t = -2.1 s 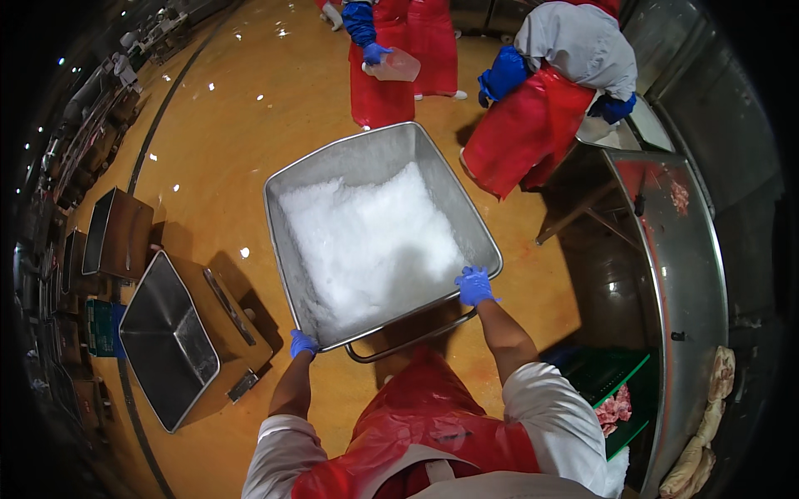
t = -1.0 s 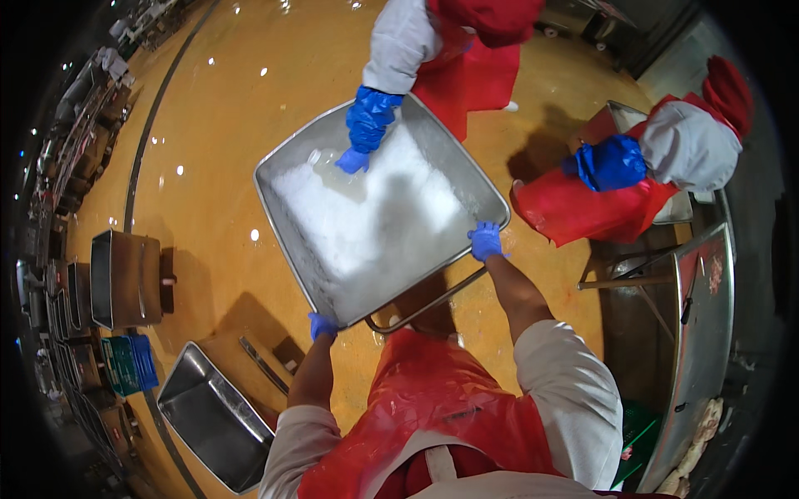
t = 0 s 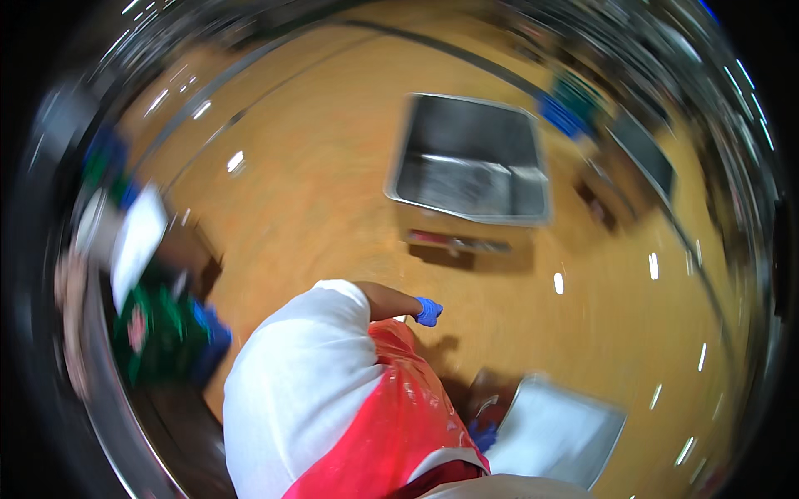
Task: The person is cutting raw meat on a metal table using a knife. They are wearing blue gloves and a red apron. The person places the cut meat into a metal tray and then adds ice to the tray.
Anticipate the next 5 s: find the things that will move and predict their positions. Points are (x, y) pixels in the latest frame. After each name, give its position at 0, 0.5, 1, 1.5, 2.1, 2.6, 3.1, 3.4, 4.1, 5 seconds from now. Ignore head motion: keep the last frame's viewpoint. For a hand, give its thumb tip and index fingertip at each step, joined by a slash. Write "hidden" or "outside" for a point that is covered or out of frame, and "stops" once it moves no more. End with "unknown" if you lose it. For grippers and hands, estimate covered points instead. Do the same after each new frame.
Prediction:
empty steel cart: (469, 168) (479, 176) (456, 207) (458, 213) (436, 216) (446, 216) (441, 207) (437, 192) (446, 224) (449, 213)
left hand: (433, 322)/(435, 314) (354, 275)/(355, 273) (379, 260)/(395, 238) (362, 275)/(386, 256) (314, 276)/(350, 256) (332, 232)/(349, 242) (379, 131)/(393, 137) (411, 106)/(420, 109) (457, 149)/(449, 154) (433, 110)/(433, 116)
right hand: (474, 421)/(491, 421) (459, 217)/(474, 204) (408, 258)/(421, 256) (395, 270)/(411, 272) (370, 278)/(370, 279) (378, 280)/(384, 283) (369, 267)/(384, 282) (346, 216)/(354, 235) (428, 141)/(424, 152) (454, 158)/(448, 164)

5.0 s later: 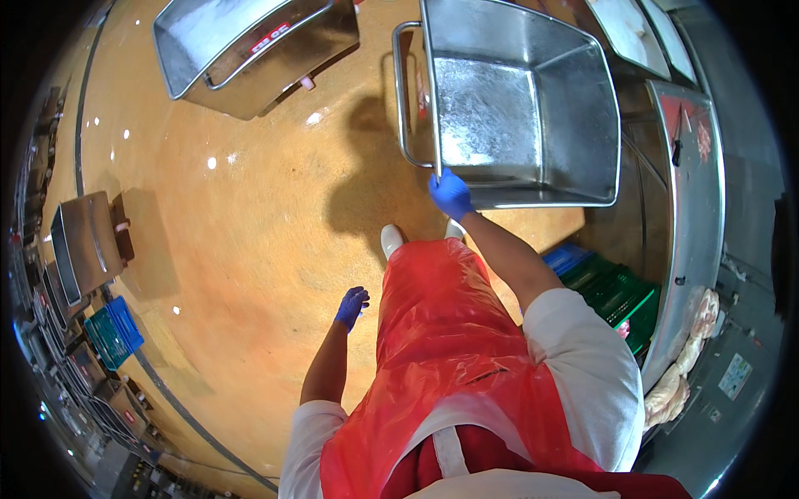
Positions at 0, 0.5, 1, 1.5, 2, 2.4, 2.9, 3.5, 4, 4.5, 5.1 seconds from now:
empty steel cart: (514, 106) (546, 117) (556, 119) (552, 120) (538, 105) (536, 92) (539, 67) (528, 49) (527, 66) (534, 73) (554, 81)
left hand: (365, 291)/(365, 287) (375, 255)/(371, 246) (454, 233)/(447, 224) (458, 197)/(432, 187) (420, 153)/(397, 135) (416, 137)/(398, 117) (438, 128)/(419, 115) (459, 123)/(437, 118) (491, 157)/(466, 158) (474, 158)/(448, 144) (465, 139)/(439, 124)
right hand: (431, 175)/(440, 177) (473, 108)/(467, 109) (517, 248)/(524, 246) (514, 212)/(507, 198) (564, 225)/(568, 209) (573, 199)/(572, 194) (592, 150)/(593, 147) (588, 111)/(583, 101) (595, 130)/(583, 120) (588, 153)/(587, 151) (593, 162)/(591, 160)

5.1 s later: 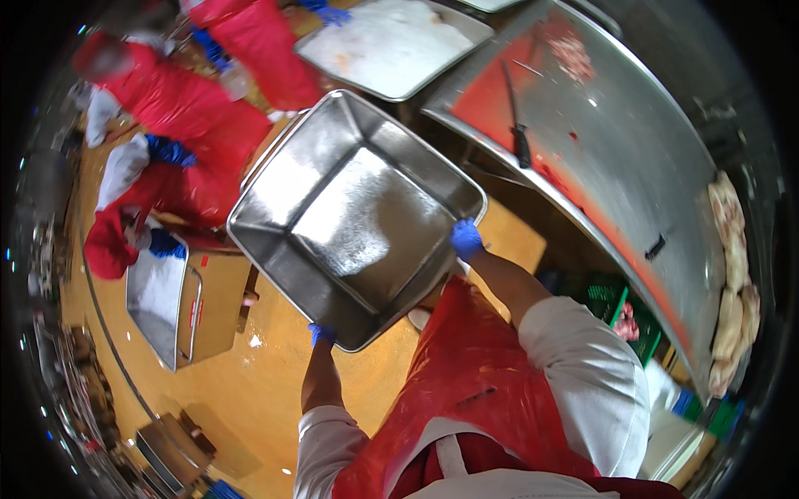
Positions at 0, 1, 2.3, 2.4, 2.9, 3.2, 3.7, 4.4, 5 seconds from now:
empty steel cart: (356, 218) (359, 197) stops
black-handled knife: (659, 243) (659, 243) (659, 243) (659, 243) (659, 243) (659, 243) (659, 243) (653, 231) (560, 185)
black-handled honing steel: (514, 116) (510, 120) (472, 90) (473, 90) (474, 88) (476, 85) (482, 80) (493, 86) (493, 86)
left hand: (332, 326)/(312, 324) (513, 169)/(505, 136) (461, 116)/(453, 102) (462, 116)/(454, 103) (460, 114)/(455, 102) (459, 114)/(454, 102) (458, 115)/(452, 102) (525, 136)/(523, 124) (520, 52)/(510, 50)
right hand: (454, 240)/(452, 238) (601, 235)/(613, 206) (526, 153)/(535, 129) (534, 142)/(548, 122) (552, 95)/(561, 84) (511, 146)/(514, 120) (551, 122)/(557, 106) (644, 246)/(658, 244) (579, 199)/(578, 181)

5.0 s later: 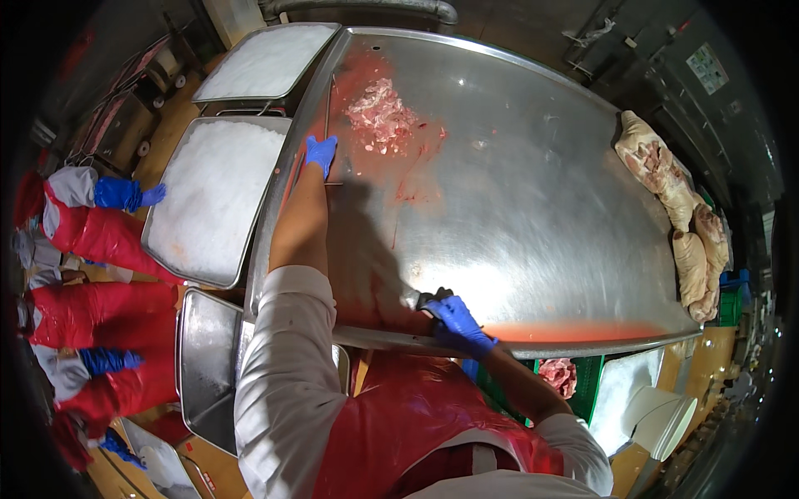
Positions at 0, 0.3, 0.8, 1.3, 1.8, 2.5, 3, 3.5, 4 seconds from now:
black-handled knife: (422, 301) (393, 294) (366, 281) stops
long metal meat hook: (328, 131) (351, 135) (622, 217) (691, 246) (649, 186) (628, 287) (583, 313) (661, 252) (688, 192)
raw pork leg: (644, 150) (644, 150) (644, 150) (644, 150) (645, 154) (623, 200) (564, 230) (570, 198) (560, 175)
left hand: (331, 136)/(322, 138) (363, 139)/(364, 143) (556, 258)/(558, 253) (615, 256)/(619, 239) (504, 279)/(504, 273) (567, 282)/(563, 280) (568, 222)/(560, 231) (562, 275)/(573, 240) (576, 209)/(585, 182)
right hand: (443, 322)/(435, 303) (428, 304)/(439, 276) (520, 301)/(546, 273) (634, 248)/(637, 243) (612, 194)/(615, 195) (568, 312)/(576, 310) (536, 331)/(532, 327) (588, 285)/(593, 279) (638, 211)/(635, 213)

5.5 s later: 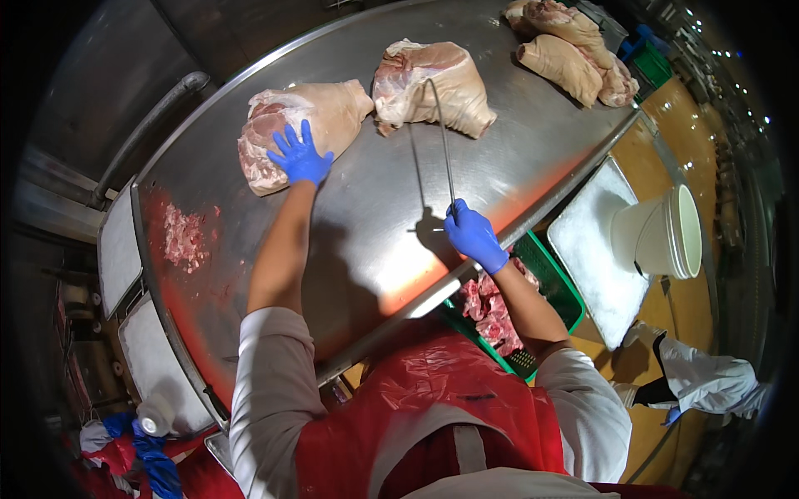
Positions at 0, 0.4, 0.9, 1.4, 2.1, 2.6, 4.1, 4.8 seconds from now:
long metal meat hook: (446, 150) (432, 141) (516, 91) (557, 71) (537, 147) (508, 215) (220, 410) (306, 426)
raw pork leg: (431, 87) (426, 101) (443, 97) (434, 98) (427, 106) stops
raw pork leg: (561, 67) (561, 67) (561, 67) (551, 67) (548, 113) (542, 171) (517, 175) (517, 175)
left hand: (332, 155)/(308, 125) (460, 160)/(459, 159) (455, 121)/(422, 90) (465, 131)/(432, 91) (464, 164)/(437, 139) (529, 208)/(518, 222) (217, 429)/(223, 420) (341, 424)/(337, 415)
right hand: (445, 218)/(453, 212) (404, 217)/(415, 208) (676, 71)/(674, 73) (535, 88)/(535, 92) (499, 182)/(498, 187) (464, 237)/(465, 231) (306, 431)/(299, 422) (333, 435)/(320, 432)

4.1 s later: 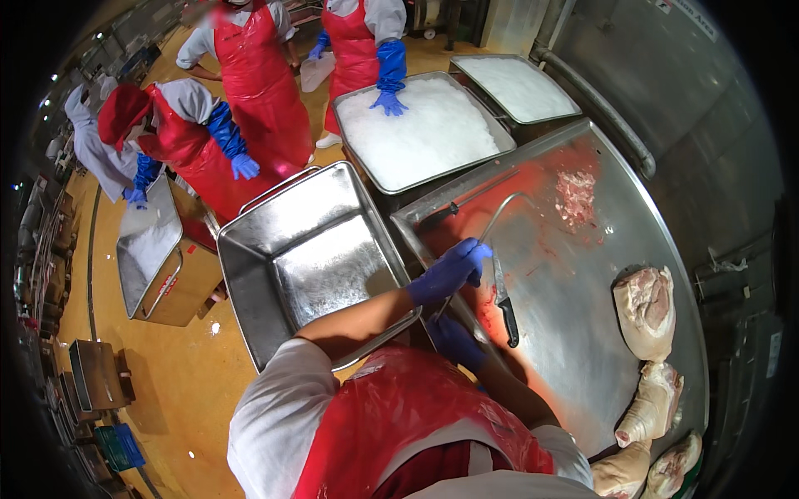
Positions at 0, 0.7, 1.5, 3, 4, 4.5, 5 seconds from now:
black-handled knife: (503, 299) (503, 299) (503, 299) (502, 300) (564, 308) (525, 307) (520, 315)
long metal meat hook: (477, 247) (438, 331) (476, 434) hidden hidden hidden hidden
left hand: (481, 254)/(488, 262) (434, 365)/(441, 359) (471, 416)/(480, 401) (440, 322)/(437, 314) (455, 268)/(454, 255) (440, 245)/(447, 220) (434, 229)/(443, 212)
right hand: (431, 330)/(437, 321) (443, 367)/(440, 351) (499, 449)/(494, 449) (510, 335)/(525, 320) (553, 306)/(544, 317) (525, 311)/(513, 321) (520, 322)/(508, 330)

